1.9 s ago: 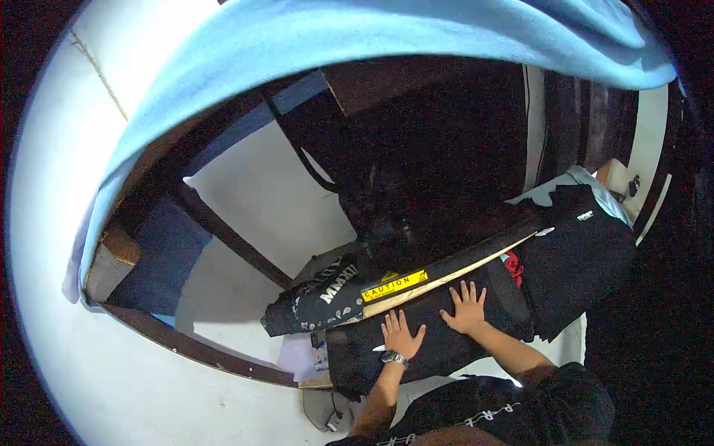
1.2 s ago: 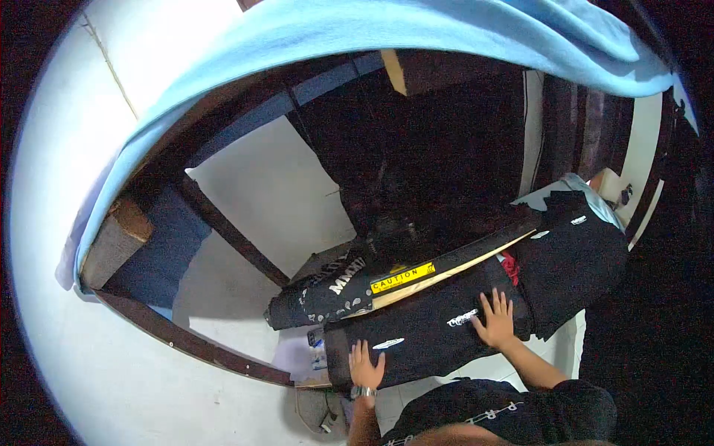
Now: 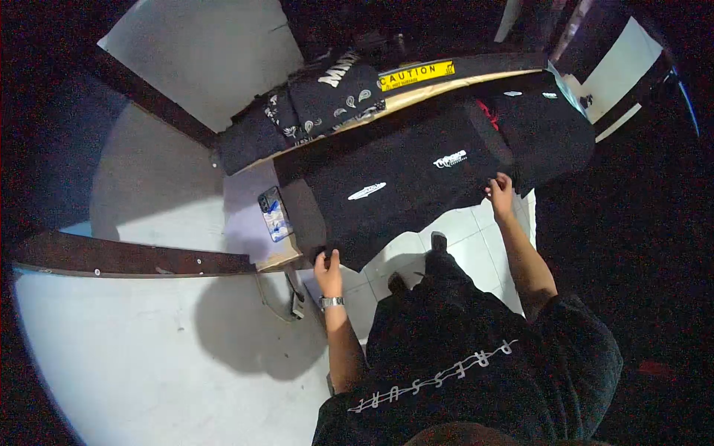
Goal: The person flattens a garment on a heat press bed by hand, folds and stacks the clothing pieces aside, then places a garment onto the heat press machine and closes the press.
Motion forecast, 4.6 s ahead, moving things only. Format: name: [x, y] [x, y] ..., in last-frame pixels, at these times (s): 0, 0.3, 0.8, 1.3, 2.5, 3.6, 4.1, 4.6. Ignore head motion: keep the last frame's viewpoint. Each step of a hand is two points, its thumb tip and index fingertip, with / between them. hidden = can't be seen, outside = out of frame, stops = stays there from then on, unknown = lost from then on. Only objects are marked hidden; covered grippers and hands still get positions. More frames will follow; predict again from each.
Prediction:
left hand: [336, 252]/[327, 249] [330, 250]/[322, 249] [329, 254]/[322, 256] [321, 258]/[319, 265] [382, 174]/[349, 157] [351, 221]/[332, 209] [383, 212]/[360, 192] [418, 207]/[388, 178]
right hand: [489, 180]/[497, 173] [500, 171]/[509, 165] [501, 177]/[503, 179] [507, 185]/[515, 180] [429, 153]/[442, 129] [372, 232]/[364, 195] [386, 224]/[371, 191] [449, 197]/[452, 159]

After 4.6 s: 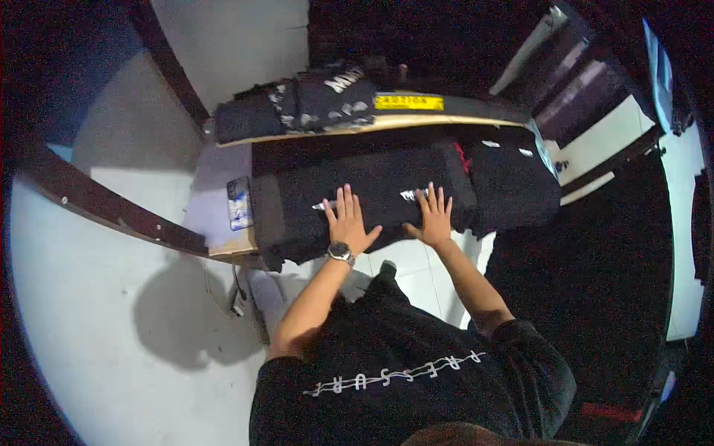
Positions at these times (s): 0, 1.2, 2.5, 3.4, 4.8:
left hand: [378, 227]/[357, 194] [420, 221]/[418, 184] [419, 174]/[411, 158] [342, 173]/[310, 159] [420, 221]/[415, 187]
right hand: [409, 224]/[420, 189] [426, 223]/[425, 186] unknown

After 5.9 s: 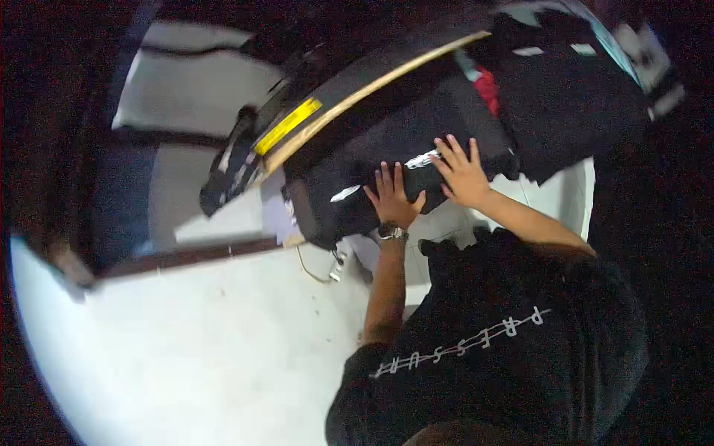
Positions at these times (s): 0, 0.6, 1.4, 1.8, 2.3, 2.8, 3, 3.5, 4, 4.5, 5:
left hand: [424, 195]/[394, 165] [358, 223]/[322, 207] [400, 314]/[392, 313] [358, 282]/[353, 280] [377, 297]/[379, 300] [394, 287]/[394, 286] [393, 272]/[388, 269] [447, 190]/[420, 160] [421, 198]/[395, 174] [366, 223]/[334, 205] [364, 233]/[320, 233]
right hand: [445, 187]/[435, 154] [415, 208]/[389, 178] [324, 244]/[307, 215] [310, 241]/[300, 215] [291, 244]/[293, 230] [416, 85]/[408, 95] [481, 82]/[470, 80] [474, 193]/[465, 162] [447, 196]/[436, 159] [397, 227]/[370, 196] [404, 152]/[409, 114]

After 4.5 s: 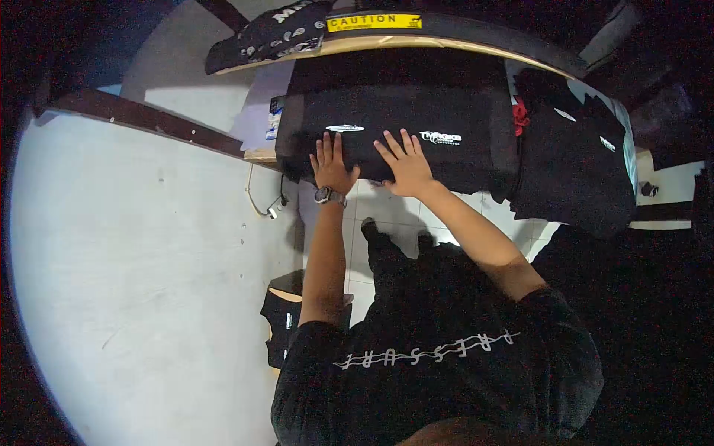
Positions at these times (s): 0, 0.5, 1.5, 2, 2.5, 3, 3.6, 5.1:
left hand: [355, 166]/[336, 133] [345, 176]/[305, 153] [362, 286]/[360, 287] [353, 266]/[347, 265] [446, 163]/[441, 135] [419, 146]/[409, 119] [344, 126]/[320, 109] [340, 160]/[330, 150]
right hand: [387, 182]/[380, 141] [431, 121]/[451, 96] [337, 120]/[331, 102] [483, 131]/[489, 112] [446, 166]/[453, 139] [433, 164]/[440, 135] [426, 115]/[444, 89] [469, 184]/[476, 167]

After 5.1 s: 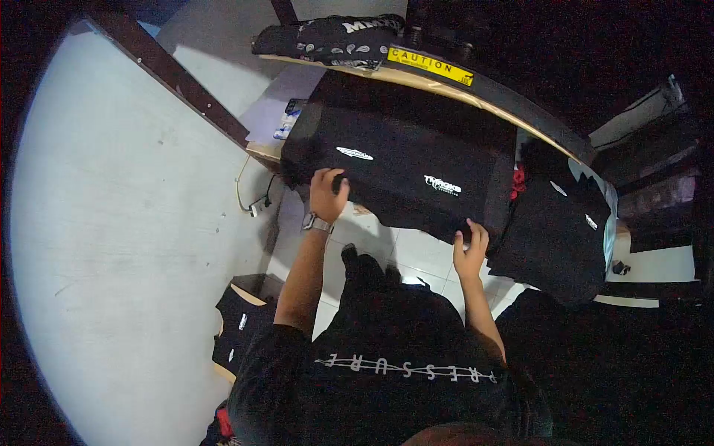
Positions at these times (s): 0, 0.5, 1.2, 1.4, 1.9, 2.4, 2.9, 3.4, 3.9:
left hand: [344, 181]/[338, 168] [344, 169]/[339, 146] [337, 176]/[333, 143] [338, 177]/[334, 144] [341, 176]/[337, 146] [341, 177]/[338, 146] [354, 170]/[348, 139] unknown
right hand: [458, 234]/[469, 221] [357, 189]/[368, 161] [334, 196]/[350, 153] [336, 201]/[348, 165] [340, 186]/[357, 159] [342, 180]/[354, 155] [459, 176]/[489, 167] unknown

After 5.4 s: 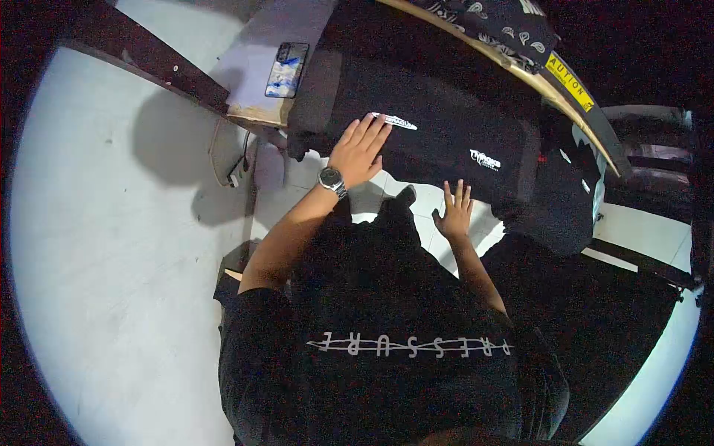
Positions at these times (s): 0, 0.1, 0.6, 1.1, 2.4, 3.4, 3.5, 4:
black shirt panel with white logos: [442, 133] [442, 133] [442, 133] [442, 133] [439, 145] [394, 273] [382, 294] [331, 335]
left hand: [380, 157]/[389, 124] [379, 158]/[389, 125] [378, 159]/[389, 126] [395, 160]/[396, 122] [357, 138]/[347, 152] [351, 346]/[346, 344] [344, 364]/[337, 363] [298, 393]/[293, 390]
right hand: [435, 211]/[447, 182] [432, 213]/[444, 184] [451, 191]/[458, 185] [471, 160]/[491, 145] [515, 139]/[509, 144] [435, 197]/[427, 192] [423, 218]/[418, 212] [365, 272]/[361, 260]

